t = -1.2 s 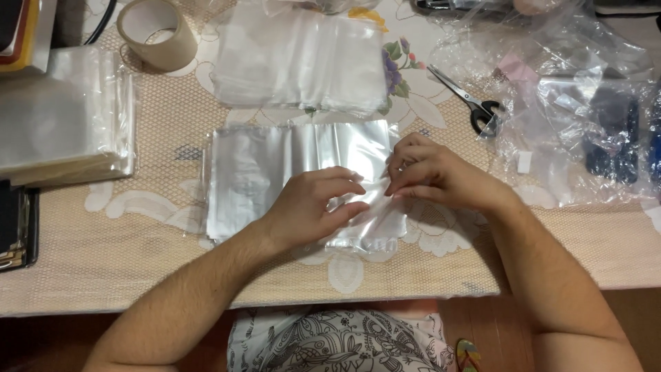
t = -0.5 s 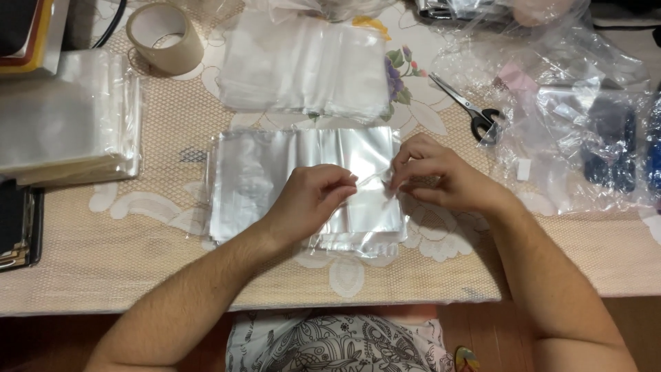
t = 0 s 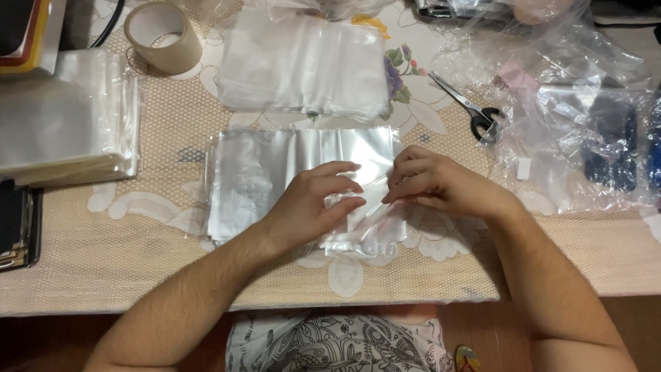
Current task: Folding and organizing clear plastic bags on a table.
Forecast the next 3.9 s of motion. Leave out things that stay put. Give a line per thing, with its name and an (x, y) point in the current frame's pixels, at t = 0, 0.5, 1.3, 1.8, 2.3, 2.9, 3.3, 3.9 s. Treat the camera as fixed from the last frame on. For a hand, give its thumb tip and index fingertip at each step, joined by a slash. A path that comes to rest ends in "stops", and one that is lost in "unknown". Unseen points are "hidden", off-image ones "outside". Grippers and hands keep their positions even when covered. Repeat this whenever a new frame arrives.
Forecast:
clear plastic bag: (368, 212) (366, 207) (361, 203) (357, 195) (361, 196) (360, 191) stops
left hand: (359, 203)/(363, 194) (358, 202)/(363, 203) (359, 202)/(346, 195) (339, 165)/(344, 169) (334, 182)/(362, 176) (349, 180)/(350, 177) (341, 172)/(352, 142) (356, 193)/(356, 184)
right hand: (390, 204)/(383, 203) (385, 187)/(386, 183) (377, 186)/(376, 177) (384, 175)/(381, 170) (380, 170)/(381, 157) (379, 170)/(381, 169) (378, 173)/(381, 173) (378, 166)/(378, 164)

